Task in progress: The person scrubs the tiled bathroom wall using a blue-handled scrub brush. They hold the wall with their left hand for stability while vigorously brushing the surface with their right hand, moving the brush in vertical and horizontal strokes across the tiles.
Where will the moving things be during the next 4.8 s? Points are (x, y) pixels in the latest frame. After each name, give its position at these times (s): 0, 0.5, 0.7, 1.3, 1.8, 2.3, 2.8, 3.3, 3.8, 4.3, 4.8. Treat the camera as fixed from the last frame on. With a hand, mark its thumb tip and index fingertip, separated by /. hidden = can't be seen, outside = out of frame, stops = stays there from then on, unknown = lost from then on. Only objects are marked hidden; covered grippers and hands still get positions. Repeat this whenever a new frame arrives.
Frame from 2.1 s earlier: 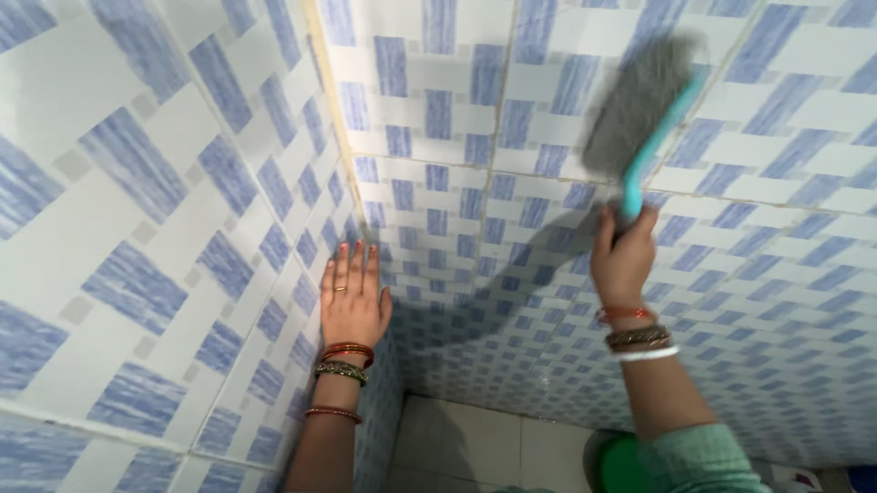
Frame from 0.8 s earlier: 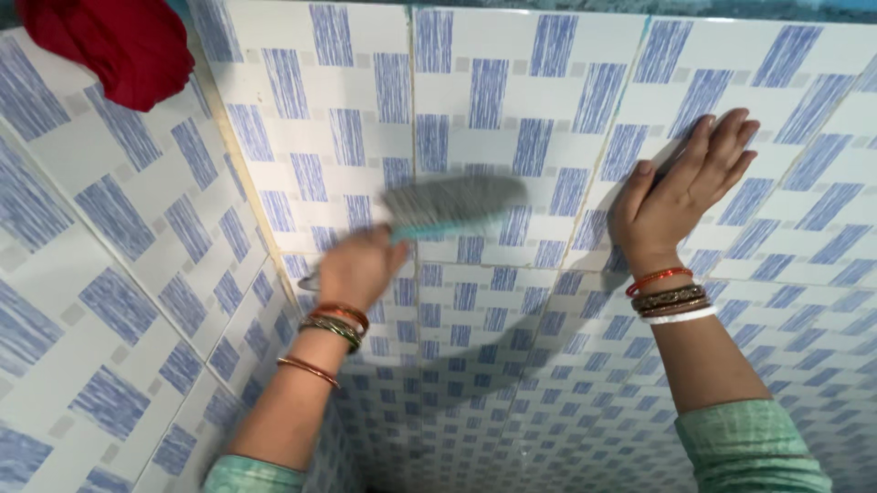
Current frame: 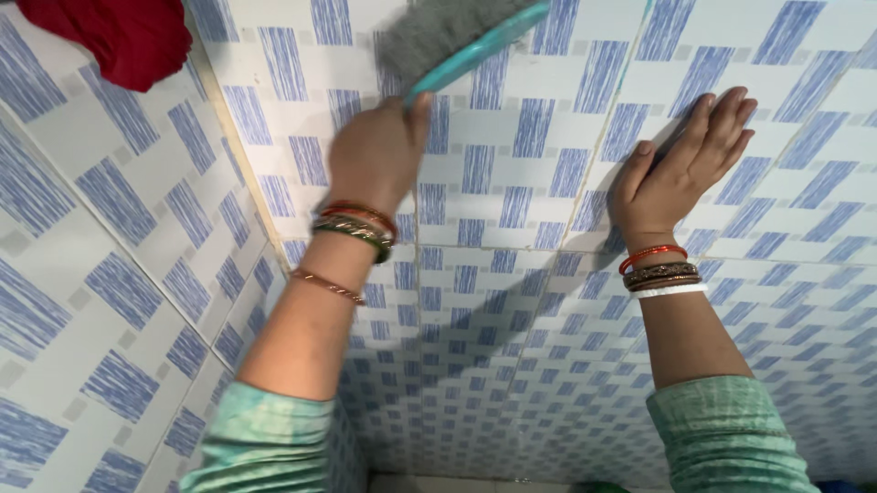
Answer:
blue-handled scrub brush with grey bristles: (438, 66) (402, 112) (443, 64) (479, 79) (422, 234) (435, 250) (457, 249) (453, 256) (400, 258) (446, 100) (429, 152)
left hand: (424, 99)/(407, 135) (384, 148)/(361, 166) (427, 100)/(401, 126) (453, 118)/(419, 140) (415, 245)/(380, 237) (429, 265)/(395, 257) (448, 269)/(422, 263) (445, 273)/(415, 266) (393, 278)/(361, 275) (428, 144)/(400, 177) (418, 189)/(394, 209)
right hand: (655, 138)/(711, 93) (658, 145)/(713, 100) (654, 146)/(709, 100) (654, 152)/(711, 104) (651, 150)/(692, 100) (647, 154)/(688, 103) (645, 156)/(689, 104) (649, 155)/(695, 103) (649, 151)/(696, 102) (650, 159)/(696, 106) (651, 164)/(697, 113)

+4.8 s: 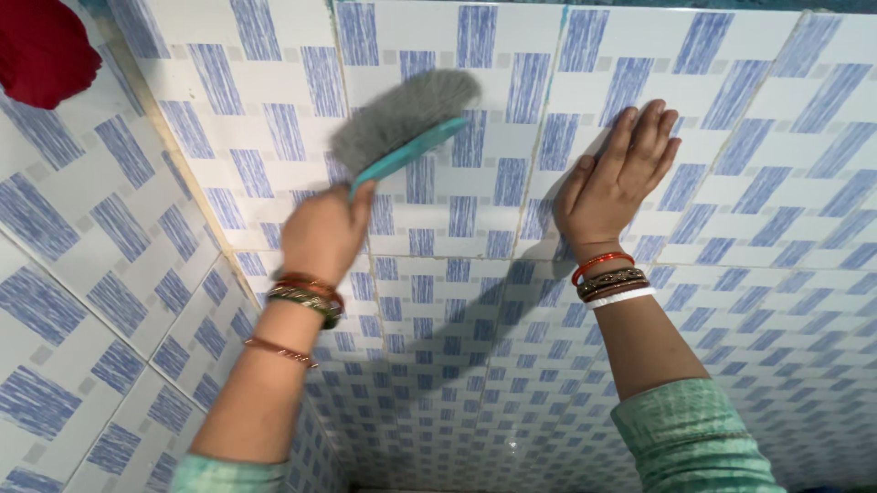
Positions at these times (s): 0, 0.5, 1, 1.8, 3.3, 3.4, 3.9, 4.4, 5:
blue-handled scrub brush with grey bristles: (384, 153) (433, 72) (469, 98) (363, 95) (331, 197) (343, 222) (373, 257) (432, 139) (406, 42)
left hand: (373, 189)/(354, 210) (420, 113)/(394, 158) (451, 129)/(416, 176) (357, 130)/(337, 164) (320, 217)/(286, 221) (331, 237)/(300, 233) (366, 272)/(332, 265) (422, 171)/(380, 192) (401, 72)/(360, 118)

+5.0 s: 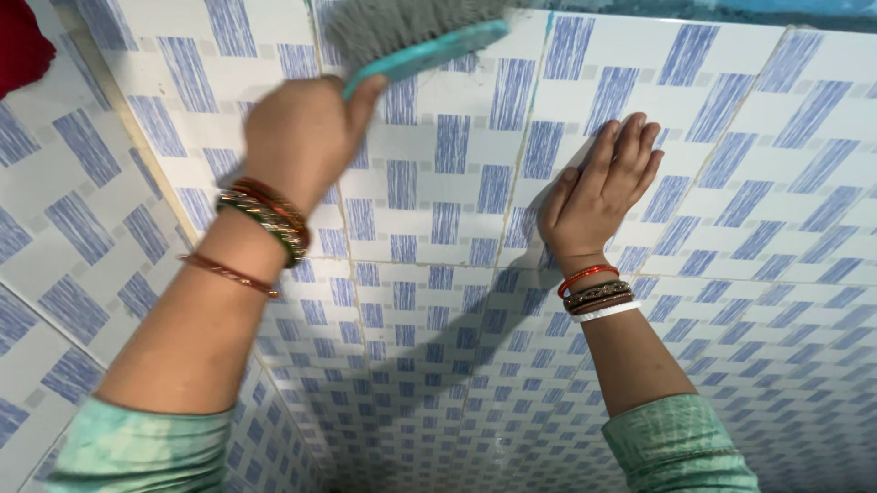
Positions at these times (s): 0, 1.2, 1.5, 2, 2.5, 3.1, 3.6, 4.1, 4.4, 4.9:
blue-handled scrub brush with grey bristles: (389, 52) (557, 199) (481, 273) (508, 250) (456, 291) (454, 325) (457, 359) (447, 359) (451, 319) (445, 368)
left hand: (383, 82)/(342, 127) (379, 225)/(377, 181) (372, 236)/(387, 196) (380, 232)/(396, 195) (383, 232)/(397, 193) (381, 226)/(397, 193) (380, 225)/(395, 190) (449, 212)/(468, 171) (445, 209)/(467, 172) (441, 208)/(463, 169)
right hand: (578, 170)/(615, 121) (530, 289)/(531, 273) (509, 320)/(523, 310) (511, 309)/(527, 307) (496, 326)/(503, 310) (509, 338)/(514, 328) (508, 363)/(515, 355) (497, 367)/(504, 355) (490, 342)/(499, 327) (496, 373)/(505, 367)

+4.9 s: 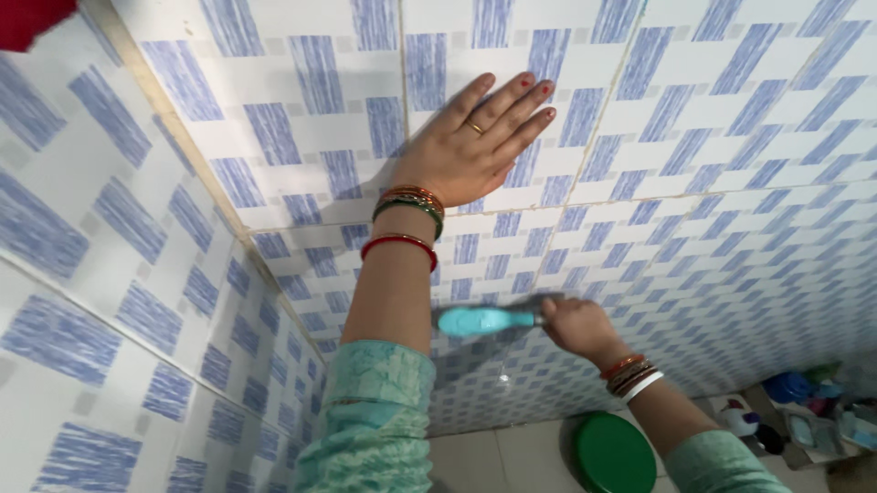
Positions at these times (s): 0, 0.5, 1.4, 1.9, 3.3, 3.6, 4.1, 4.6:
blue-handled scrub brush with grey bristles: (491, 319) (492, 319) (527, 239) (498, 323) (496, 293) (487, 282) (515, 237) (491, 268)
right hand: (544, 318)/(553, 311) (547, 318)/(550, 303) (523, 289)/(513, 284) (480, 345)/(464, 346) (481, 299)/(453, 296) (461, 305)/(439, 301) (485, 274)/(460, 273) (521, 278)/(524, 264)

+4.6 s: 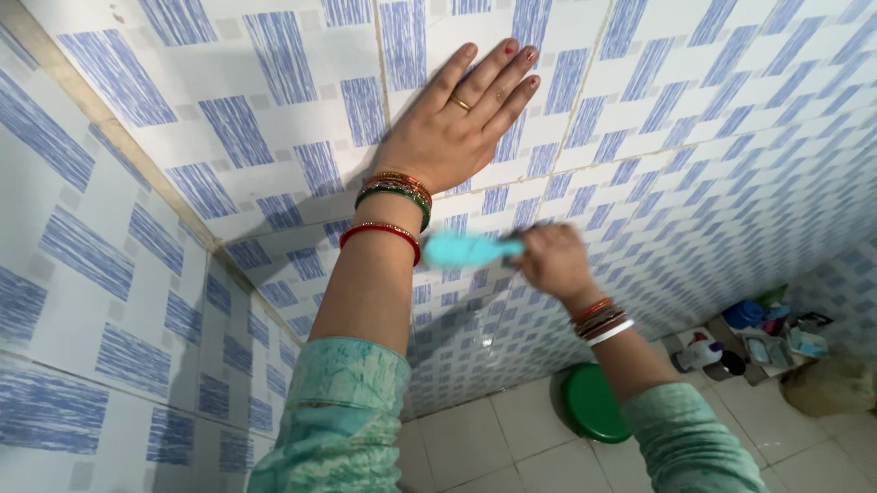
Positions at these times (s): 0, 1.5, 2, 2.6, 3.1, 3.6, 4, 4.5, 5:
blue-handled scrub brush with grey bristles: (477, 249) (505, 304) (535, 232) (544, 170) (712, 38) (587, 153) (588, 80) (644, 56) (675, 59)
left hand: (491, 121)/(528, 76) (489, 144)/(530, 96) (491, 142)/(532, 86) (468, 124)/(507, 62) outside (487, 150)/(507, 90) (483, 176)/(516, 133) (478, 166)/(514, 127) (481, 172)/(508, 125)
right hand: (509, 255)/(510, 241) (530, 300)/(537, 286) (558, 255)/(558, 242) (569, 206)/(575, 201) (676, 114)/(740, 48) (574, 197)/(608, 153) (573, 151)/(613, 97) (599, 120)/(650, 81) (630, 106)/(689, 70)

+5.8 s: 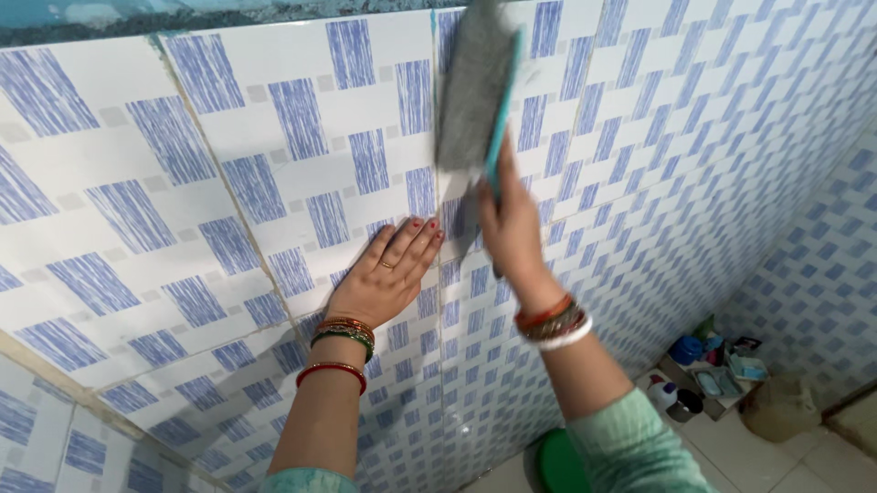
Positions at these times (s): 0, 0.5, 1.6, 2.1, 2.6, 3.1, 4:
blue-handled scrub brush with grey bristles: (485, 129) (555, 94) (555, 134) (514, 156) (482, 190) (467, 257) (563, 208)
right hand: (490, 194)/(512, 143) (540, 160)/(566, 108) (543, 190)/(566, 150) (513, 207)/(538, 167) (483, 243)/(504, 202) (471, 298)/(492, 258) (540, 249)/(572, 221)

